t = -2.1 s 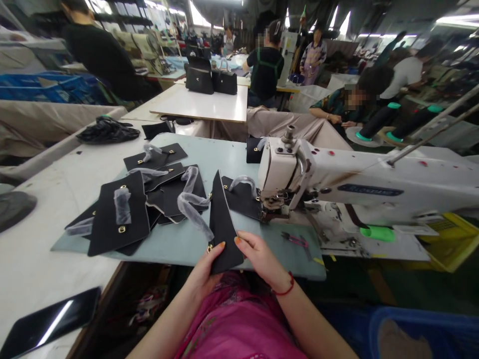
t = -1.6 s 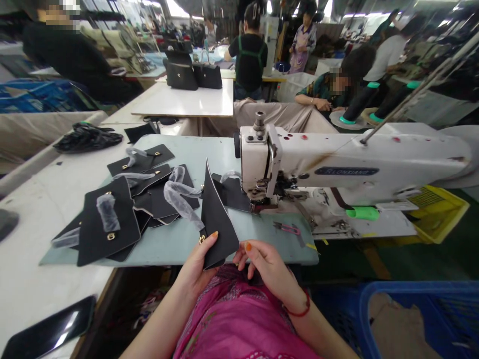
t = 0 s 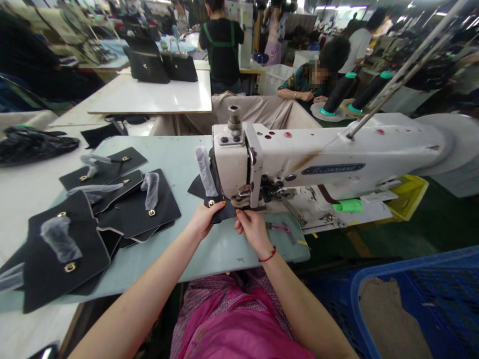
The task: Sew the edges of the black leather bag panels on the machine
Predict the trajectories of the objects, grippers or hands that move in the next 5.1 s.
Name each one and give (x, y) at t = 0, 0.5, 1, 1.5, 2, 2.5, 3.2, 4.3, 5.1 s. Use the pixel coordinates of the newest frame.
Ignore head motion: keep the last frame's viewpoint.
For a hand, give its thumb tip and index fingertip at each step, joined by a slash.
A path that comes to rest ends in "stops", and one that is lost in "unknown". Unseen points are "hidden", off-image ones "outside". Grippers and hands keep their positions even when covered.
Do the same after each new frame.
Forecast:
black leather bag panel with wrapped handle: (218, 199) (218, 197) (216, 199) (214, 197) (211, 192) (215, 204) (201, 228) (195, 235) (195, 235)
black leather bag panel with wrapped handle: (197, 186) (197, 186) (197, 186) (197, 186) (197, 186) (197, 186) (197, 186) (98, 197) (143, 143)
pink thread snips: (281, 228) (281, 228) (281, 228) (281, 228) (281, 228) (281, 228) (281, 228) (260, 237) (276, 242)
left hand: (226, 202)/(224, 200) (225, 212)/(224, 210) (224, 211)/(224, 210) (223, 206)/(223, 207) (223, 208)/(221, 211) (224, 213)/(223, 218) (241, 229)/(248, 229) (65, 139)/(70, 117) unknown
right hand: (238, 211)/(237, 226) (236, 214)/(235, 228) (237, 214)/(232, 229) (234, 209)/(228, 225) (233, 209)/(226, 224) (234, 210)/(233, 228) (250, 214)/(251, 228) (253, 241)/(253, 235) (276, 242)/(273, 245)

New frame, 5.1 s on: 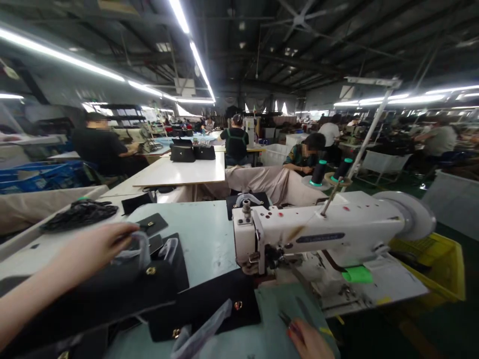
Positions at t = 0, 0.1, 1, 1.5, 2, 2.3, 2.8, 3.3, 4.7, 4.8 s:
black leather bag panel with wrapped handle: (206, 309) (206, 309) (209, 299) (208, 307) (210, 296) (212, 291) (210, 298) (209, 298) (204, 290) (204, 292)
pink thread snips: (290, 324) (287, 319) (280, 297) stops
right hand: (291, 325)/(288, 330) (291, 321)/(287, 323) (248, 296)/(255, 315) (250, 295)/(255, 314) (248, 283)/(253, 301) (248, 284)/(257, 304) (252, 304)/(247, 324) (252, 301)/(248, 327) (249, 294)/(250, 322) (249, 292)/(250, 319)

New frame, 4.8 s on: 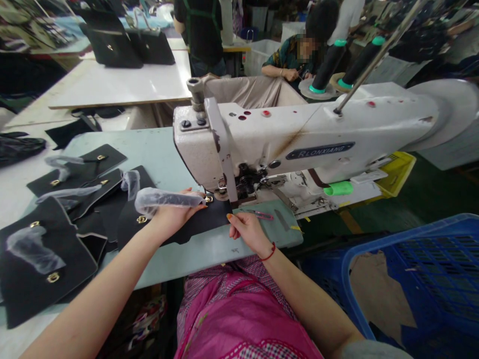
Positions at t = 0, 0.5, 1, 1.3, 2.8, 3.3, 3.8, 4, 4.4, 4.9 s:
black leather bag panel with wrapped handle: (176, 220) (188, 213) (189, 214) (186, 214) (180, 214) (182, 221) (187, 231) (190, 237) (193, 242) (208, 251)
left hand: (204, 205)/(203, 200) (204, 196)/(195, 201) (214, 229)/(214, 237) (220, 205)/(220, 215) (223, 201)/(219, 211) (222, 198)/(222, 206) unknown
right hand: (229, 214)/(231, 233) (225, 203)/(227, 220) (224, 200)/(223, 215) (224, 201)/(225, 216) (236, 230)/(235, 238) (236, 234)/(234, 241) (241, 227)/(237, 236) (236, 213)/(228, 217) (217, 204)/(214, 214) (221, 205)/(226, 220)

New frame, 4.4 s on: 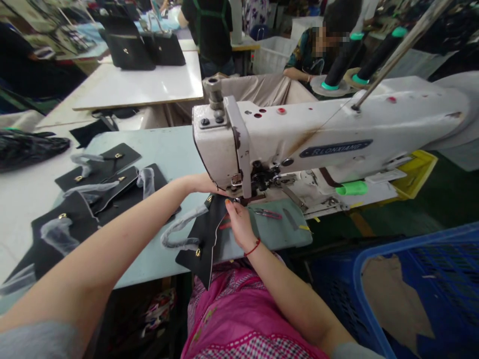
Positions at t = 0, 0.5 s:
black leather bag panel with wrapped handle: (205, 237) (219, 247)
right hand: (227, 201)/(224, 212) (231, 203)/(236, 218)

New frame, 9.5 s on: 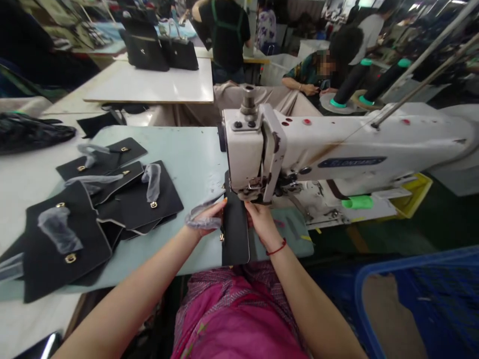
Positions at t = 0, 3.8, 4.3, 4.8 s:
black leather bag panel with wrapped handle: (235, 221) (214, 208) (218, 212) (222, 215)
right hand: (245, 201)/(244, 214) (241, 201)/(232, 212) (239, 210)/(229, 219) (238, 209)/(236, 219)

